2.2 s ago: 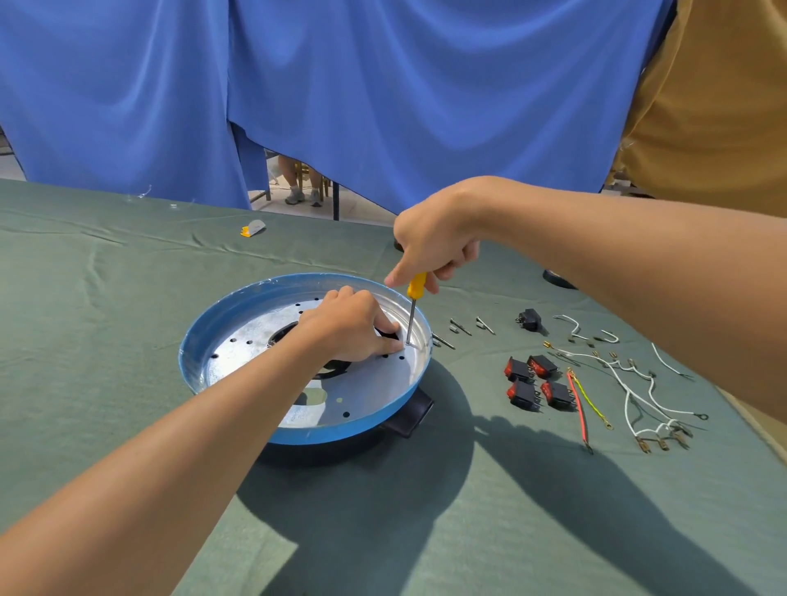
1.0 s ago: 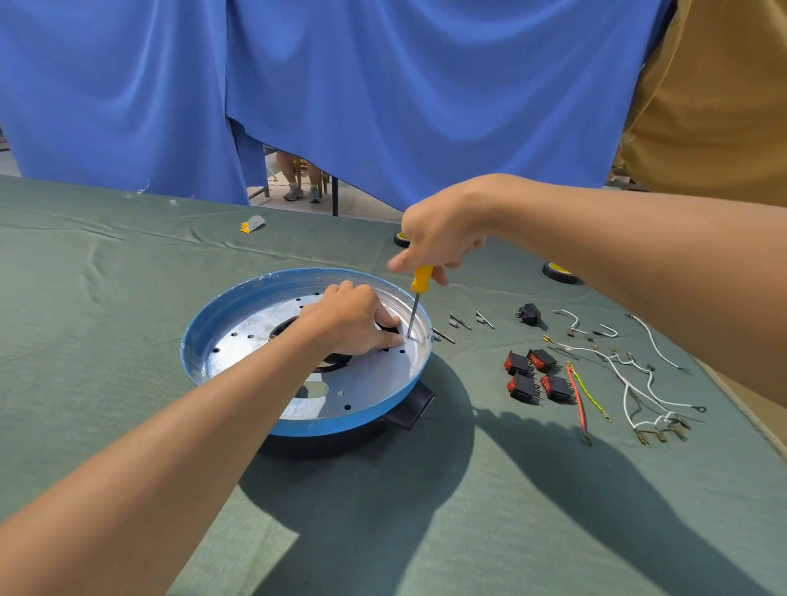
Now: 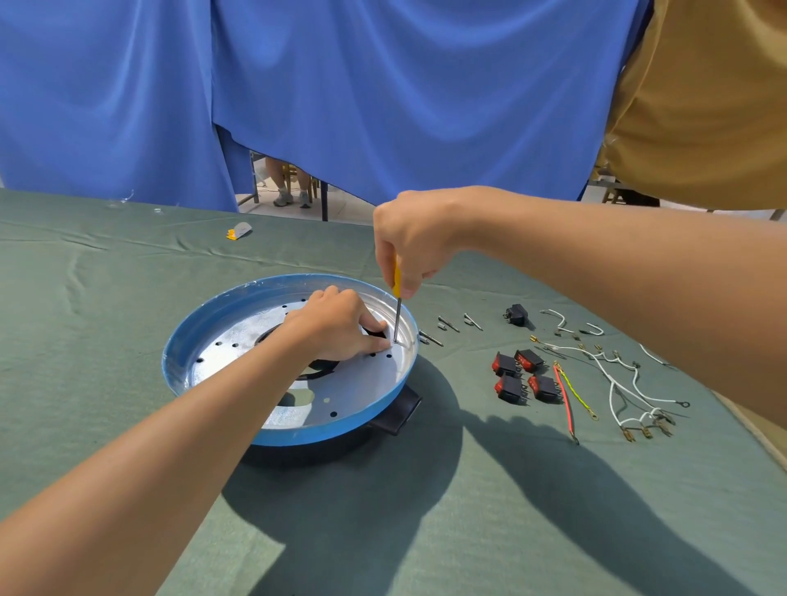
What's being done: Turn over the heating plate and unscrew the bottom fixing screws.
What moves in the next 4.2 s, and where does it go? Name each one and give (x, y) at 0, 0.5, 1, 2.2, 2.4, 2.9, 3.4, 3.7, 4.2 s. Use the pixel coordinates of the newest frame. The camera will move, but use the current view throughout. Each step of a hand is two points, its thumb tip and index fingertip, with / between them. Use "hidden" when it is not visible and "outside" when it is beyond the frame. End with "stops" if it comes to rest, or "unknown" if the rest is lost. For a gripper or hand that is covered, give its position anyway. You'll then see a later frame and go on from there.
left hand: (392, 339)/(388, 329) (392, 340)/(387, 329) (392, 339)/(388, 327) (388, 335)/(390, 333) (381, 354)/(396, 349) (389, 351)/(396, 357) (389, 349)/(396, 330) (386, 351)/(394, 331) (385, 354)/(393, 332)
right hand: (400, 293)/(397, 287) (390, 289)/(402, 283) (386, 287)/(404, 278) (366, 286)/(410, 276) (346, 203)/(389, 241) (364, 198)/(403, 240) (393, 275)/(433, 284) (384, 284)/(415, 283) (408, 293)/(411, 295)

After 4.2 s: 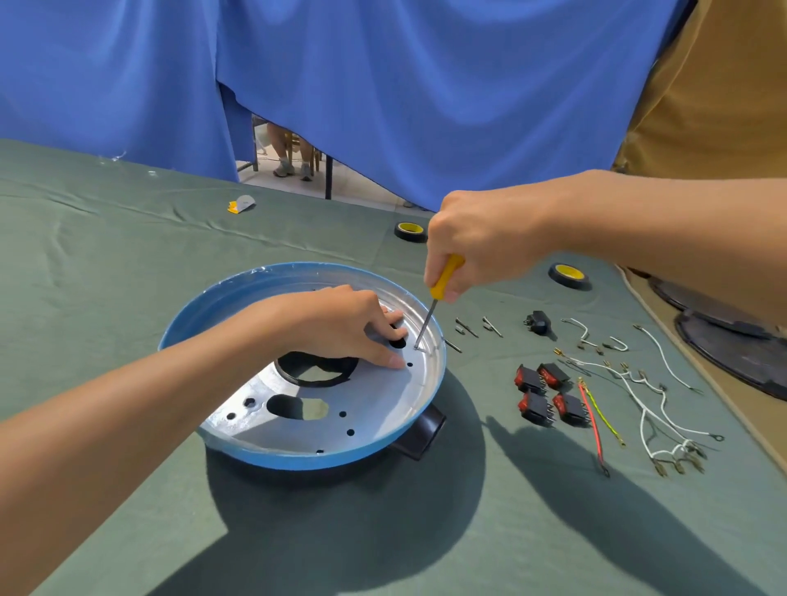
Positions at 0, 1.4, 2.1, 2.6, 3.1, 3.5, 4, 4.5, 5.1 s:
left hand: (405, 363)/(412, 336) (413, 349)/(358, 334) stops
right hand: (439, 299)/(442, 301) (415, 285)/(445, 288) (409, 267)/(455, 284) (396, 290)/(441, 287) (425, 302)/(425, 296) (431, 290)/(435, 287) (405, 277)/(434, 271) (401, 260)/(435, 268) (400, 258)/(433, 266)

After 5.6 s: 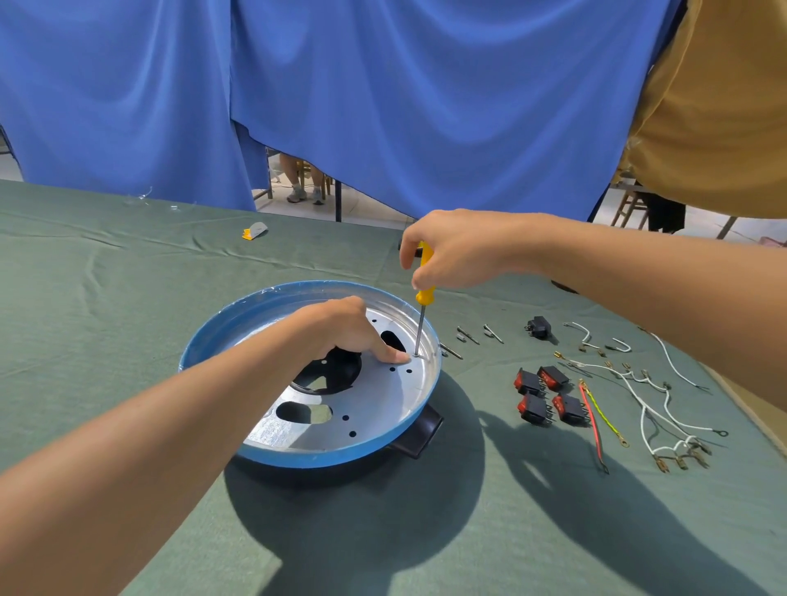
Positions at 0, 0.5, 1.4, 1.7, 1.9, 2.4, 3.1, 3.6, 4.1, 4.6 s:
yellow-handled screwdriver: (425, 296) (427, 297) (427, 296) (425, 298) (428, 299) (423, 297) (478, 305) (476, 353) (477, 356) (479, 361)
left hand: (413, 358)/(366, 342) (412, 360)/(366, 343) (413, 358)/(368, 345) (413, 357)/(367, 344) (412, 358)/(366, 342) (411, 359)/(364, 341) (413, 354)/(383, 343) (412, 346)/(427, 348) (405, 347)/(401, 347) (407, 338)/(400, 334)
right hand: (411, 275)/(412, 276) (391, 264)/(443, 266) (393, 273)/(426, 276) (405, 270)/(419, 274) (403, 274)/(422, 284) (412, 287)/(407, 277) (437, 291)/(447, 301) (444, 342)/(435, 344) (442, 339)/(431, 337) (438, 337)/(433, 343)

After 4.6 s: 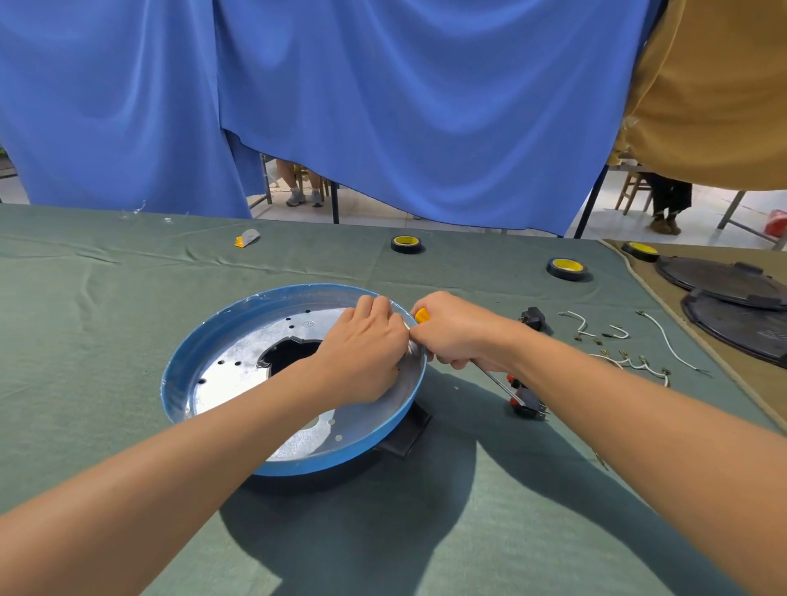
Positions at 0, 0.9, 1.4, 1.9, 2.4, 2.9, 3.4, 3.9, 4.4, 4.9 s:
yellow-handled screwdriver: (467, 358) (484, 358) (484, 316) (464, 256) (419, 304) (400, 323) (397, 328) (388, 340) (395, 267) (411, 281)
left hand: (395, 338)/(388, 334) (399, 339)/(396, 333) (397, 337)/(388, 339) (396, 344)/(401, 335) (397, 350)/(369, 316) (394, 351)/(364, 311) (394, 352)/(361, 312) (384, 354)/(360, 310) (395, 350)/(361, 312) (397, 350)/(361, 314)
right hand: (425, 336)/(420, 342) (409, 328)/(430, 348) (430, 291)/(443, 303) (406, 241)/(428, 252) (396, 350)/(400, 339) (407, 352)/(416, 335) (404, 365)/(407, 339) (402, 361)/(396, 346) (352, 273)/(364, 278) (397, 236)/(427, 260)

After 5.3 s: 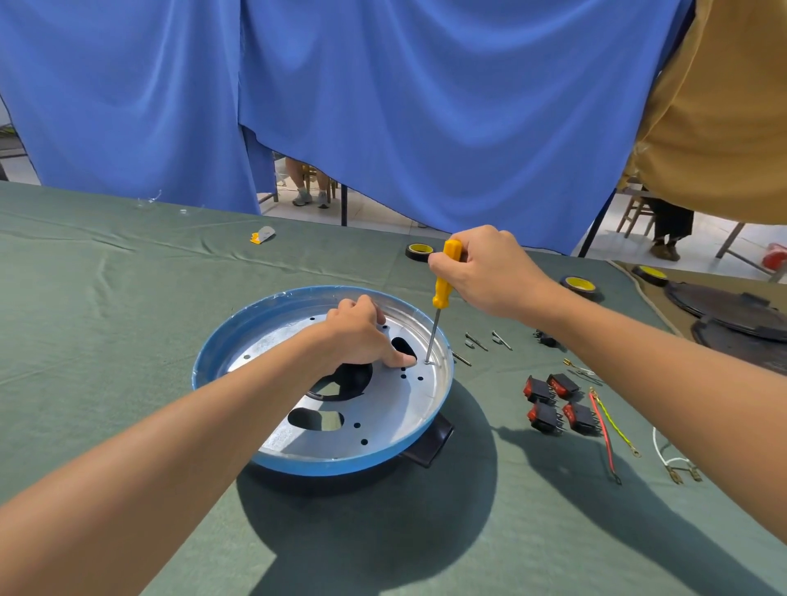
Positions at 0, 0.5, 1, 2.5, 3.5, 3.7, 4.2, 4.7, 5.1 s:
yellow-handled screwdriver: (441, 297) (426, 300) (435, 307) (446, 309) (432, 306) (424, 306) (442, 311) (431, 302) (452, 305)
left hand: (416, 356)/(381, 318) (416, 356)/(382, 320) (420, 359)/(380, 324) (420, 341)/(369, 312) (418, 349)/(416, 337) (431, 357)/(434, 358) (430, 359)/(438, 357) (418, 365)/(426, 358) (421, 362)/(432, 354)
right hand: (434, 257)/(459, 282) (397, 267)/(447, 294) (432, 305)/(447, 308) (417, 294)/(466, 311) (434, 318)/(454, 308) (419, 319)/(414, 319) (431, 309)/(465, 304) (414, 325)/(428, 312) (438, 299)/(467, 309)

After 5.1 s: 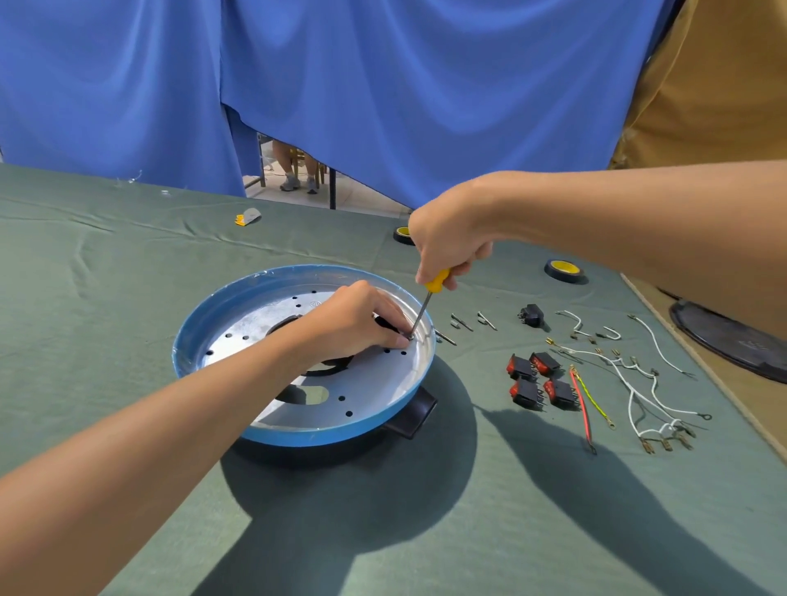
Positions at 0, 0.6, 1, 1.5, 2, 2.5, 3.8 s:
yellow-handled screwdriver: (437, 283) (427, 281) (425, 284) (431, 279) (432, 283) (424, 284) (524, 277)
long metal fixing screw: (409, 335) (410, 336) (411, 337) (412, 335) (411, 336) (413, 333) (436, 276)
left hand: (406, 340)/(417, 332) (405, 343)/(415, 335) (406, 341)/(411, 335) (405, 343)/(412, 339) (407, 341)/(411, 335) (407, 342)/(413, 337) (440, 252)/(438, 255)
right hand: (422, 277)/(451, 287) (399, 266)/(441, 280) (389, 278)/(441, 282) (395, 272)/(446, 271) (403, 259)/(452, 255) (406, 270)/(422, 270) (480, 248)/(487, 255)

